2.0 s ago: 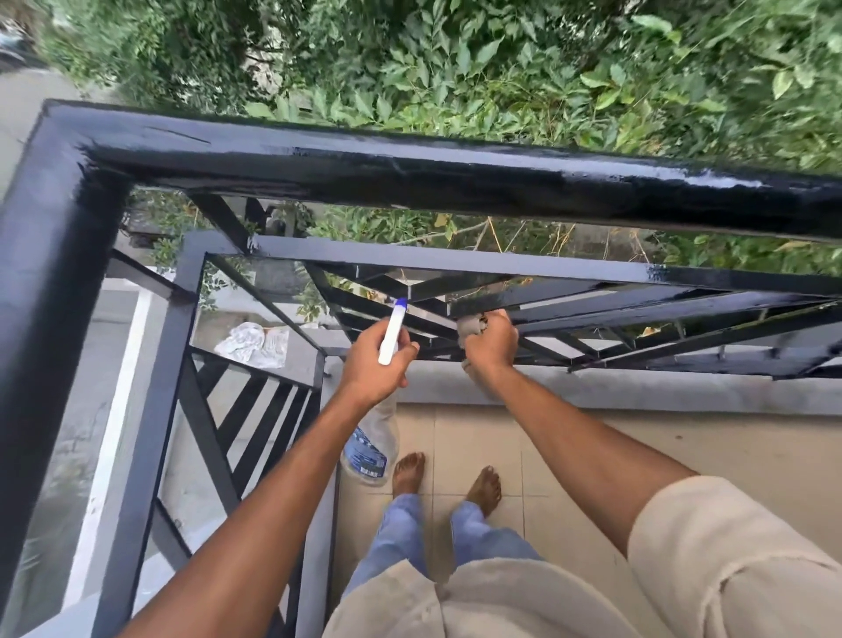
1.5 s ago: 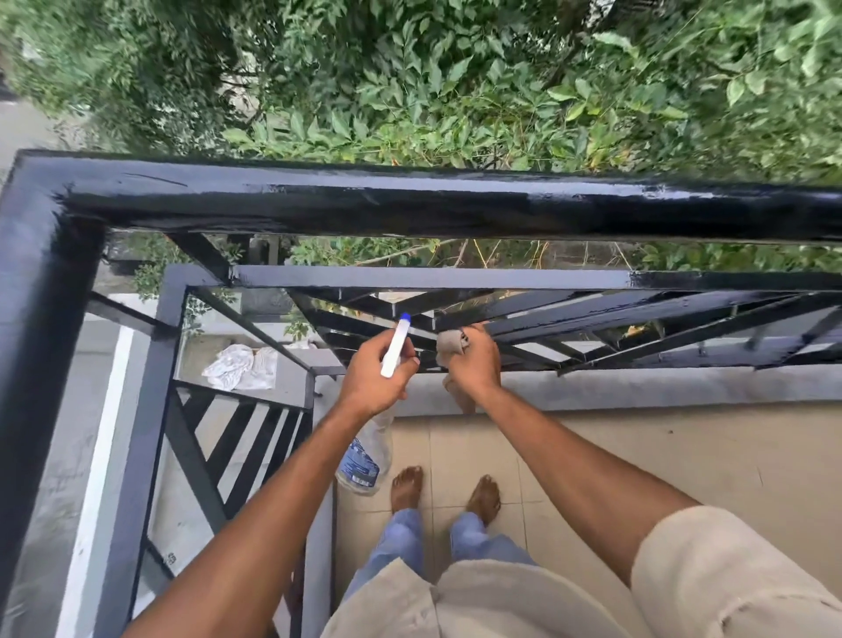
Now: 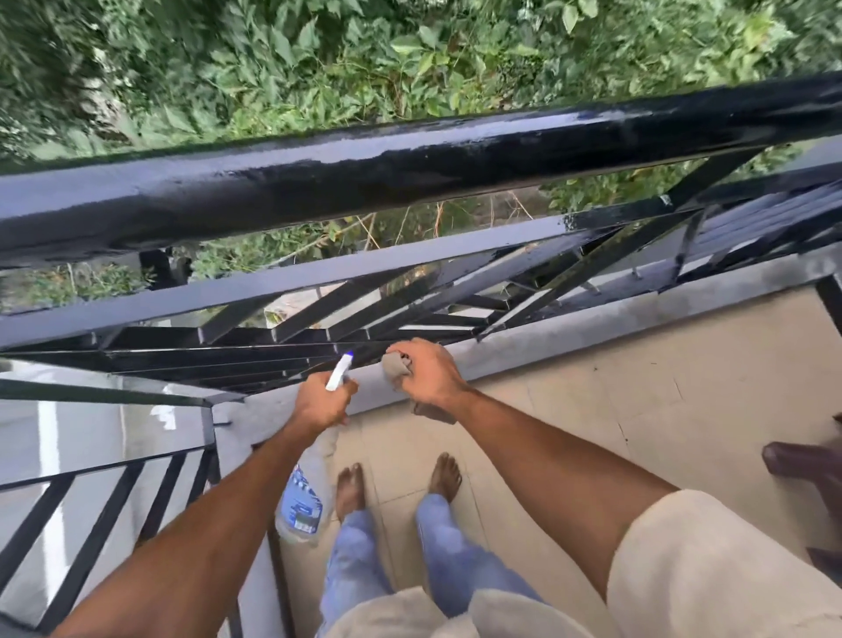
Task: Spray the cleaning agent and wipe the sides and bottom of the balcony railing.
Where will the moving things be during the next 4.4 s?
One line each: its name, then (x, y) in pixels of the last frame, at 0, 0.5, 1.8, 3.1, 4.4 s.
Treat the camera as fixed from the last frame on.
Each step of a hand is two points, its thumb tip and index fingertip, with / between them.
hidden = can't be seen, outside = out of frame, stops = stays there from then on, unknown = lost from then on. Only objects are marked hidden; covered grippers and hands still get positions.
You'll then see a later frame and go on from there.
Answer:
clear spray bottle with blue label: (311, 480) (349, 463) (465, 402) (404, 423) (322, 491)
brown cleaning cloth: (400, 375) (434, 364) (548, 295) (534, 266) (482, 292)
left hand: (351, 385)/(349, 393) (391, 368)/(385, 382) (550, 314)/(535, 316) (451, 325)/(444, 338) (347, 379)/(350, 389)
right hand: (400, 382)/(386, 358) (439, 374)/(425, 350) (557, 308)/(553, 268) (554, 285)/(548, 257) (496, 299)/(495, 274)

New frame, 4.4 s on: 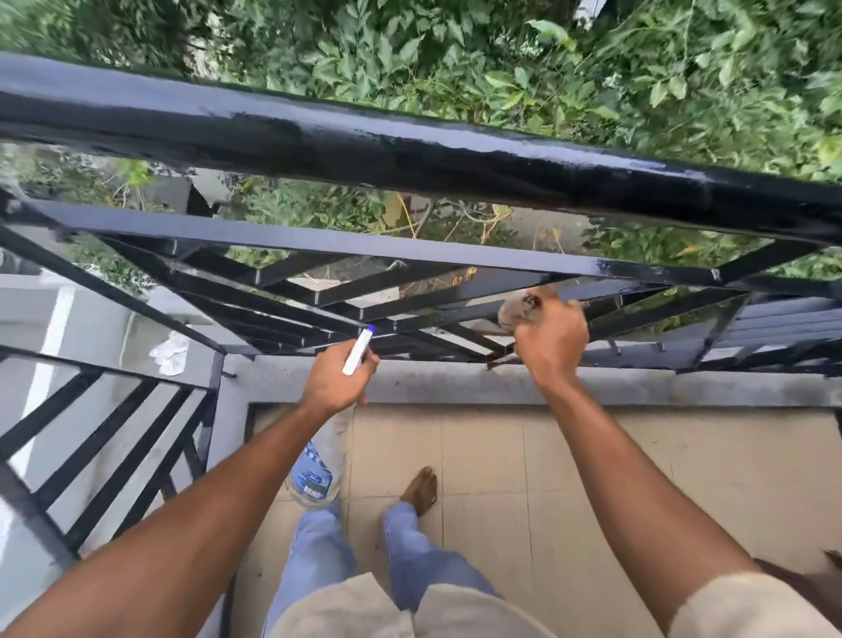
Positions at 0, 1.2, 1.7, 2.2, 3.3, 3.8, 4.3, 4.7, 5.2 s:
clear spray bottle with blue label: (318, 454) (280, 430) (283, 420) (295, 416) (325, 448) (371, 463) (364, 448) (370, 443) (384, 445)
brown cleaning cloth: (517, 313) (383, 348) (378, 343) (383, 334) (453, 397) (472, 385) (451, 373) (447, 374) (465, 383)
left hand: (370, 358)/(370, 367) (341, 350)/(336, 358) (349, 342)/(343, 350) (364, 345)/(356, 351) (401, 376)/(389, 385) (413, 376)/(410, 388) (409, 365)/(404, 382) (410, 364)/(404, 376) (435, 370)/(428, 380)
right hand: (529, 322)/(534, 299) (379, 331)/(395, 322) (377, 333)/(389, 324) (392, 336)/(392, 328) (467, 402)/(456, 387) (479, 388)/(471, 369) (456, 380)/(451, 358) (451, 379)/(449, 357) (470, 389)/(468, 367)

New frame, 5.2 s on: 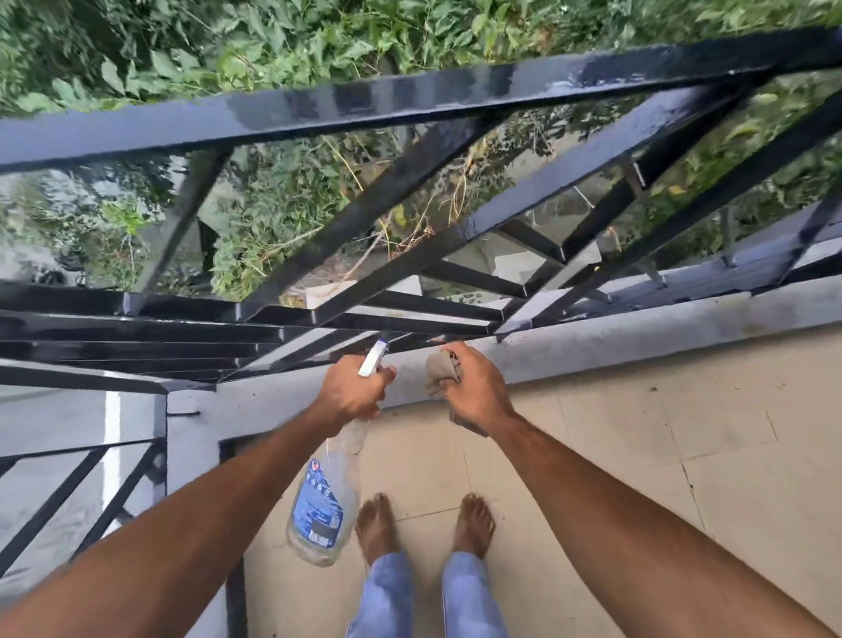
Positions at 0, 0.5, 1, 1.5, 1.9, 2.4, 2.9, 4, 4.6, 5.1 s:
clear spray bottle with blue label: (326, 491) (366, 472) (408, 456) (403, 456) (322, 464) (256, 456) (267, 459) (344, 439) (385, 438) (400, 427)
brown cleaning cloth: (442, 375) (473, 387) (504, 394) (498, 379) (391, 342) (351, 341) (369, 331) (456, 334) (472, 328) (476, 330)
left hand: (390, 366)/(382, 383) (426, 370)/(419, 382) (468, 369)/(461, 376) (455, 365)/(446, 375) (362, 356)/(351, 373) (308, 355)/(298, 361) (321, 363)/(312, 371) (388, 367)/(383, 369) (432, 379)/(429, 380) (445, 371)/(443, 372)
right hand: (450, 382)/(442, 351) (476, 397)/(473, 366) (511, 404)/(508, 376) (503, 391)/(500, 366) (389, 345)/(397, 325) (353, 337)/(350, 319) (370, 325)/(378, 311) (460, 329)/(465, 311) (479, 342)/(475, 319) (478, 342)/(476, 325)

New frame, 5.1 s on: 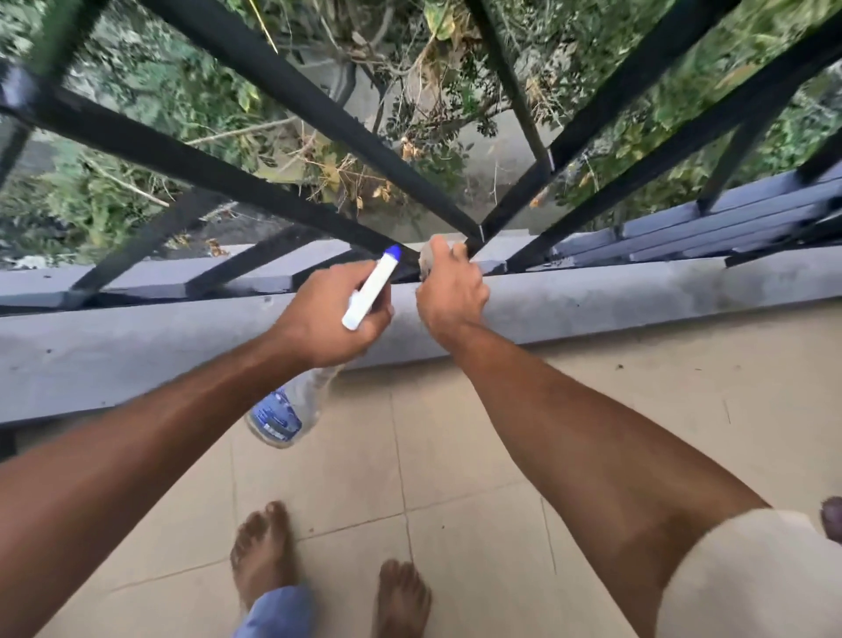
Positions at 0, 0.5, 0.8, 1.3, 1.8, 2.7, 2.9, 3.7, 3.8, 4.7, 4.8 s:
clear spray bottle with blue label: (291, 406) (283, 413) (271, 403) (197, 460) (22, 624) (171, 609) (230, 586) (326, 529) (331, 521) (369, 451) (370, 447)
brown cleaning cloth: (432, 259) (435, 314) (434, 320) (483, 389) (547, 289) (498, 285) (511, 290) (545, 332) (549, 336) (543, 347) (543, 347)
left hand: (384, 306)/(381, 309) (375, 312)/(369, 316) (367, 291)/(364, 300) (326, 298)/(325, 313) (292, 185)/(282, 239) (325, 197)/(310, 243) (346, 210)/(328, 252) (438, 255)/(418, 285) (444, 258)/(423, 286) (499, 292)/(483, 300) (499, 300)/(481, 299)
right hand: (433, 278)/(432, 252) (434, 261)/(435, 248) (436, 265)/(433, 258) (462, 371)/(479, 348) (561, 290)/(543, 253) (517, 282)/(504, 242) (527, 285)/(518, 249) (551, 337)/(550, 299) (551, 342)/(556, 304) (550, 342)/(550, 302) (550, 342)/(550, 308)

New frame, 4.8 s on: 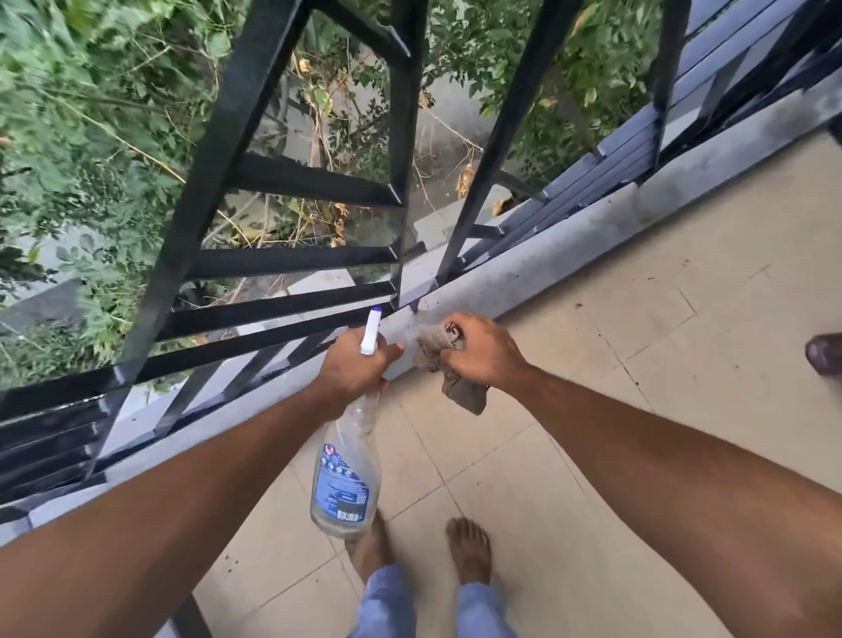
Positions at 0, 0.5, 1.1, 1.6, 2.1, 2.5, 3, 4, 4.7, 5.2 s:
clear spray bottle with blue label: (347, 464) (295, 484) (210, 543) (176, 570) (152, 551) (178, 535) (237, 500) (256, 486) (227, 533) (207, 570)
brown cleaning cloth: (443, 359) (390, 357) (236, 316) (201, 328) (262, 302) (343, 295) (368, 297) (366, 308) (364, 335) (378, 310)
left hand: (398, 347)/(381, 356) (349, 360)/(329, 352) (137, 367)/(132, 358) (134, 375)/(145, 407) (154, 362)/(170, 385) (195, 365)/(204, 383) (260, 349)/(256, 374) (290, 343)/(288, 370) (265, 350)/(261, 381) (237, 305)/(233, 357)
right hand: (445, 355)/(441, 331) (387, 354)/(387, 329) (267, 342)/(239, 286) (164, 340)/(190, 309) (254, 315)/(256, 287) (328, 282)/(352, 271) (360, 286)/(370, 278) (368, 297)/(375, 280) (360, 300)/(369, 290) (358, 249)/(368, 250)

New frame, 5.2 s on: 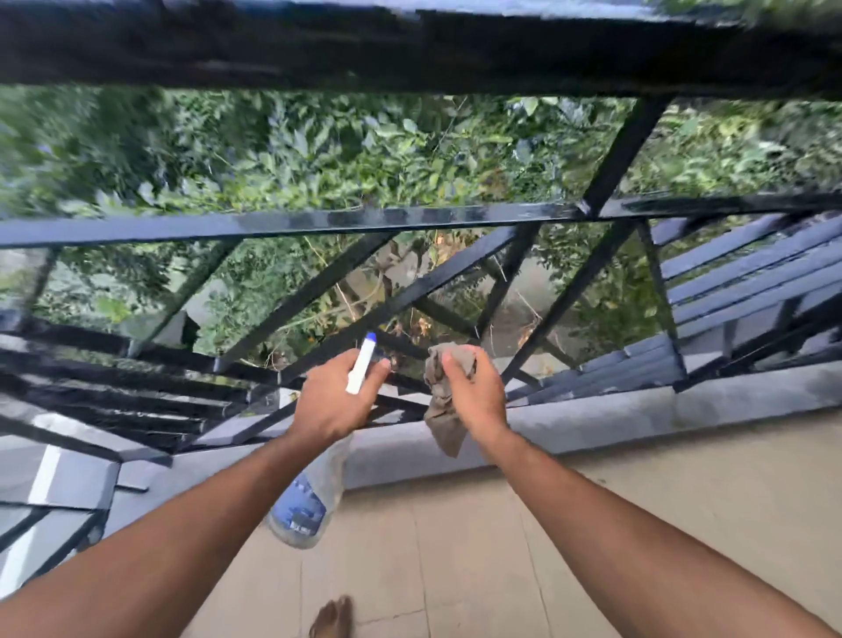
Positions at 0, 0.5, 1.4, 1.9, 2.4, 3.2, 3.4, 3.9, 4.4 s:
clear spray bottle with blue label: (311, 492) (312, 504) (328, 511) (348, 512) (381, 499) (267, 465) (286, 469) (324, 464) (337, 463)
brown cleaning cloth: (446, 392) (432, 378) (447, 397) (464, 400) (485, 419) (395, 353) (429, 366) (435, 386) (419, 391)
left hand: (387, 357)/(369, 383) (392, 360)/(371, 390) (395, 376)/(380, 403) (438, 388)/(412, 412) (459, 397)/(441, 414) (334, 365)/(321, 380) (346, 366)/(332, 383) (380, 366)/(368, 382) (389, 370)/(376, 384)
right hand: (448, 353)/(452, 357) (435, 338)/(441, 343) (449, 356)/(455, 362) (469, 364)/(476, 367) (494, 381)/(500, 384) (396, 341)/(400, 330) (424, 349)/(426, 340) (442, 360)/(446, 355) (435, 365)/(437, 367)

